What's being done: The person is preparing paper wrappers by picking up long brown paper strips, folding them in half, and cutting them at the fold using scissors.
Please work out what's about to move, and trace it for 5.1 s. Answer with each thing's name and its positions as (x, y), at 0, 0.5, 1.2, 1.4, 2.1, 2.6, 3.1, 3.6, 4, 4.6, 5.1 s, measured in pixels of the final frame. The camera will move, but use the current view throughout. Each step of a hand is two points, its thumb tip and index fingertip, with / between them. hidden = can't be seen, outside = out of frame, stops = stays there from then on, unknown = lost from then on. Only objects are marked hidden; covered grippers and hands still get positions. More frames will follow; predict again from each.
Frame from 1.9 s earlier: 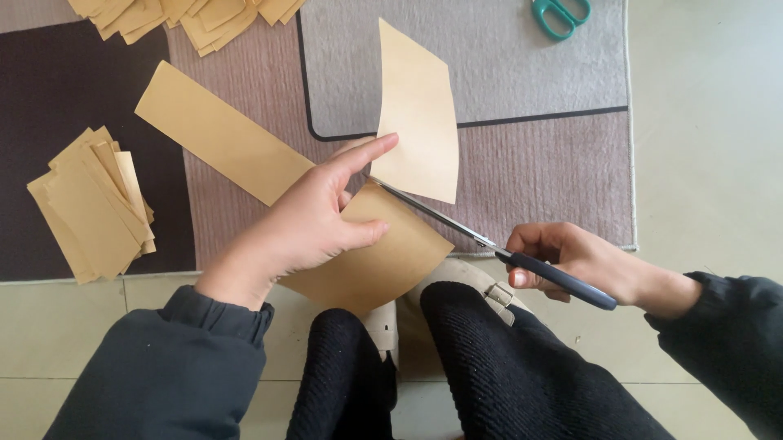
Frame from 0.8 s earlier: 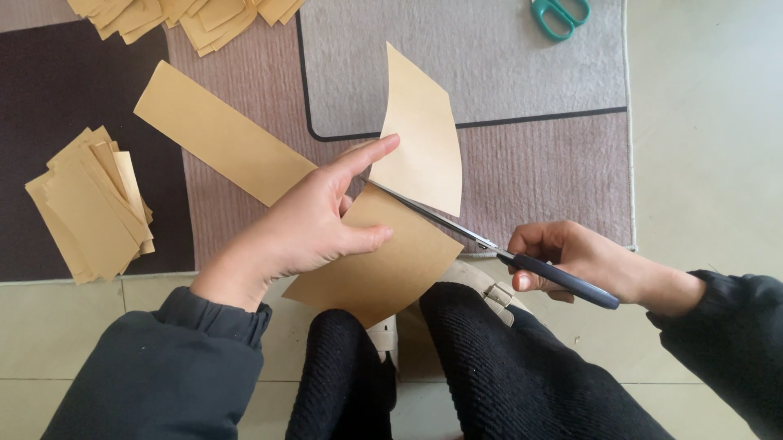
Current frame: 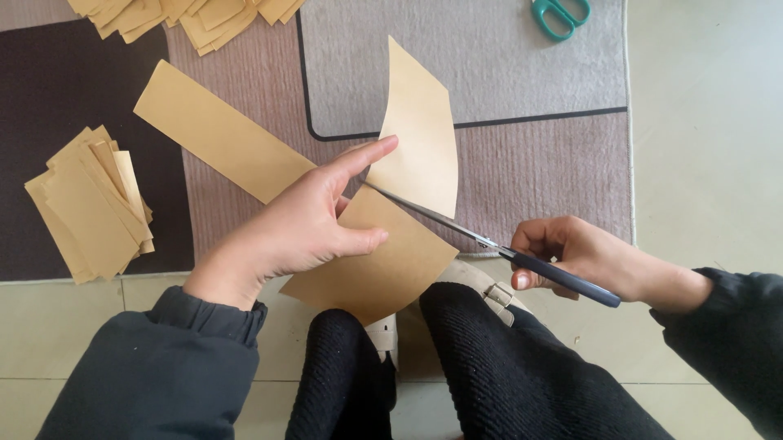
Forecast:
dark-handled scissors: (505, 253) (496, 224) (510, 198) stops
brown paper strip: (394, 213) (379, 184) (410, 163) (413, 169) (362, 171) (83, 199) (115, 206) stops
brown paper strip: (228, 137) (228, 137) (228, 137) (228, 137) (228, 137) (228, 137) (228, 137) (261, 117) (365, 96) (396, 205) (434, 278)
left hand: (381, 236)/(398, 139) (368, 206)/(364, 122) (378, 181)/(368, 159) (368, 189)/(350, 157) (344, 229)/(340, 217) (106, 256)/(98, 251) (207, 186)/(205, 184) (271, 157)/(263, 175) (344, 138)/(334, 148) (363, 249)/(357, 257) (391, 258)/(397, 241)
right hand: (507, 281)/(530, 275) (506, 251)/(523, 233) (443, 205)/(442, 208) (476, 180)/(469, 185) (405, 161)/(419, 144) (360, 204)/(361, 200) (380, 200)/(375, 197) (413, 184)/(407, 181) (424, 169)/(425, 155) (465, 162)/(438, 153) (429, 221)/(439, 167)

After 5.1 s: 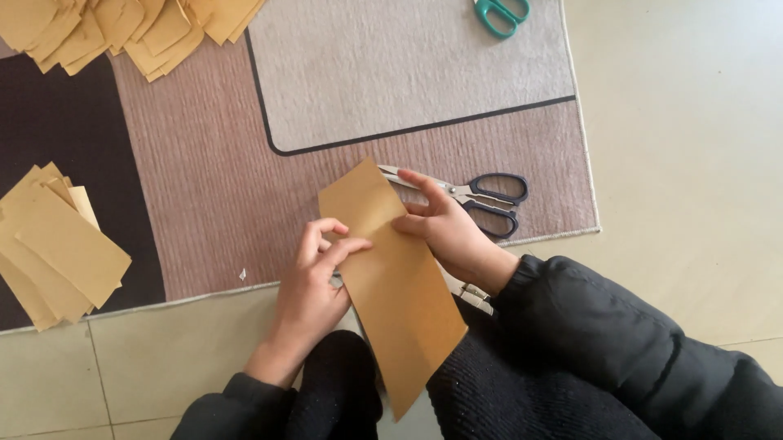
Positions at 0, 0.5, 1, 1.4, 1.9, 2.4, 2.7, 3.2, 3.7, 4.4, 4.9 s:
brown paper strip: (394, 281) (349, 193) (355, 209) (357, 220) (375, 259) (372, 259) (373, 258) (371, 259) (369, 213) (325, 224) (217, 265)
left hand: (361, 265)/(366, 247) (336, 235)/(329, 247) (365, 262)/(331, 235) (330, 215)/(331, 218) (365, 239)/(361, 241) (364, 239)/(358, 247) (364, 237)/(357, 250) (363, 239)/(358, 251) (320, 235)/(316, 241) (247, 203)/(262, 223) (242, 163)/(257, 150)
right hand: (394, 225)/(401, 169) (392, 246)/(362, 202) (389, 208)/(394, 188) (382, 218)/(403, 193) (375, 210)/(375, 200) (375, 212)/(376, 208) (377, 211)/(376, 207) (377, 209)/(374, 204) (428, 168)/(426, 160) (429, 173)/(427, 173) (323, 149)/(299, 134)

